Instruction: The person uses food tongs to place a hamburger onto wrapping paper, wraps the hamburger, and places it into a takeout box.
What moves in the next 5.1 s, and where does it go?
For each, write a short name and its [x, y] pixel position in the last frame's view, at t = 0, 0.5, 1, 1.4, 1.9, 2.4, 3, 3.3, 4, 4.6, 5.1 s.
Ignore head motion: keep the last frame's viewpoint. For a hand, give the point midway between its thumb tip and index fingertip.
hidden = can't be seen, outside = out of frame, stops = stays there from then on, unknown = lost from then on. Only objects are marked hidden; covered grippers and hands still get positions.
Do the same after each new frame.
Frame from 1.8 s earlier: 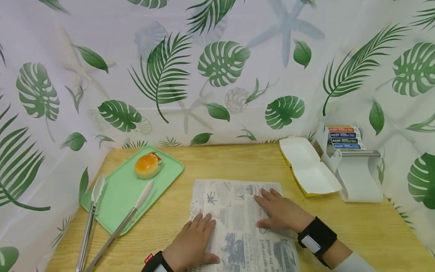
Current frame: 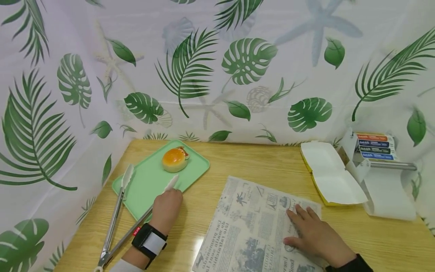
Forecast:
light green tray: [159, 181] [172, 181] stops
metal tongs with white tips: [129, 219] [129, 219] [129, 219] [129, 219] [141, 208] [155, 190] [212, 186] [209, 169] [190, 160] [191, 159] [209, 161]
hamburger: [175, 159] [175, 159] [175, 159] [175, 159] [175, 159] [175, 159] [175, 159] [175, 159] [180, 157] [182, 157] [193, 152]
left hand: [185, 194] [196, 197] [197, 197] [180, 193] [156, 202] [184, 188] [241, 180] [212, 188] [186, 203] [187, 208] [184, 200]

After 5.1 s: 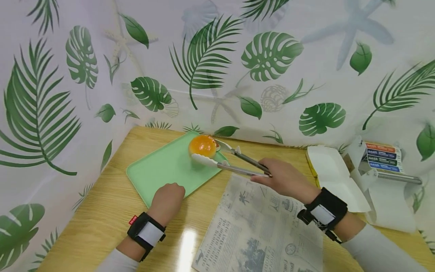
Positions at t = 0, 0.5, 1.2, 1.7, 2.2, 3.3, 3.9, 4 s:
metal tongs with white tips: [240, 163] [298, 205] [322, 264] [324, 261] [262, 175] [212, 158] stops
hamburger: [203, 148] [256, 180] [282, 234] [279, 238] stops
right hand: [260, 173] [320, 217] outside [351, 267] [281, 180] [232, 156] [235, 156] [236, 155]

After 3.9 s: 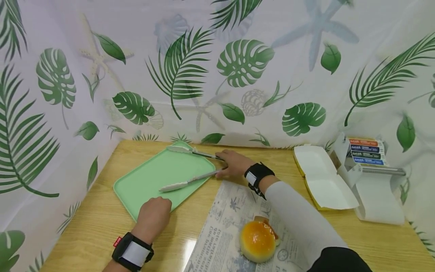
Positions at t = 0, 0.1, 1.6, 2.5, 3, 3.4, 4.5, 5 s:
newsprint-pattern wrapping paper: [251, 236] [251, 236] [254, 239] [246, 239] [246, 238] [246, 237] [243, 234] [246, 227]
left hand: [177, 206] [178, 206] [225, 221] [227, 217] [231, 213] [234, 205] [253, 180] [260, 171]
right hand: [223, 162] [224, 161] [271, 197] [271, 207] [274, 210] [275, 209] [279, 232] [277, 219]

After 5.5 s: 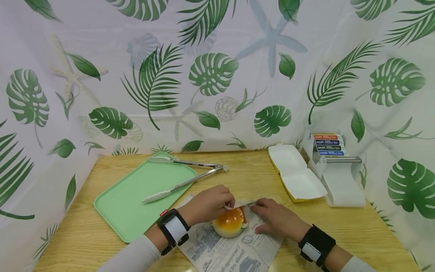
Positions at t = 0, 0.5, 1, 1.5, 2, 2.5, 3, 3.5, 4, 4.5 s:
hamburger: [230, 222] hidden hidden hidden hidden hidden [216, 230] [216, 230] hidden hidden
left hand: [236, 202] [239, 223] [241, 229] [238, 232] [232, 227] [224, 210] [203, 201] [192, 203] [226, 216] [232, 225]
right hand: [256, 212] [258, 213] [259, 212] [251, 214] [234, 215] stops

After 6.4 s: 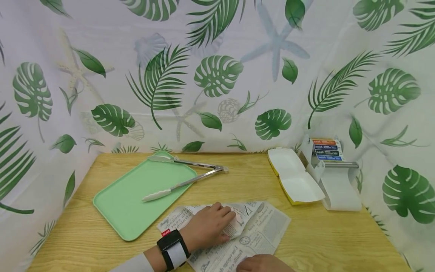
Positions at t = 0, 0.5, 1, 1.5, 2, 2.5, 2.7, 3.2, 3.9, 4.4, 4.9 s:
newsprint-pattern wrapping paper: [229, 233] [229, 227] [228, 225] [227, 225] [229, 224] [230, 225] stops
left hand: [239, 221] [233, 215] [228, 224] [224, 207] [233, 215] [234, 216] [234, 217] [234, 223] [236, 219] [241, 220] [235, 221]
right hand: [240, 267] [244, 210] [240, 201] [238, 201] [235, 197] [236, 198] [238, 199] [243, 198] [283, 207] [266, 204] [245, 217]

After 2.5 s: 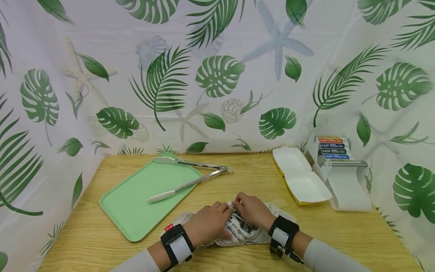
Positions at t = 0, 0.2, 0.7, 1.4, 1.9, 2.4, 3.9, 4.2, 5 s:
left hand: [238, 217] [238, 218] [238, 224] [240, 220] [245, 220] [240, 221] [238, 223] [237, 222] [228, 220]
right hand: [240, 199] [242, 199] [247, 198] [289, 208] [271, 204] [250, 218] [245, 219] [244, 220] [242, 222]

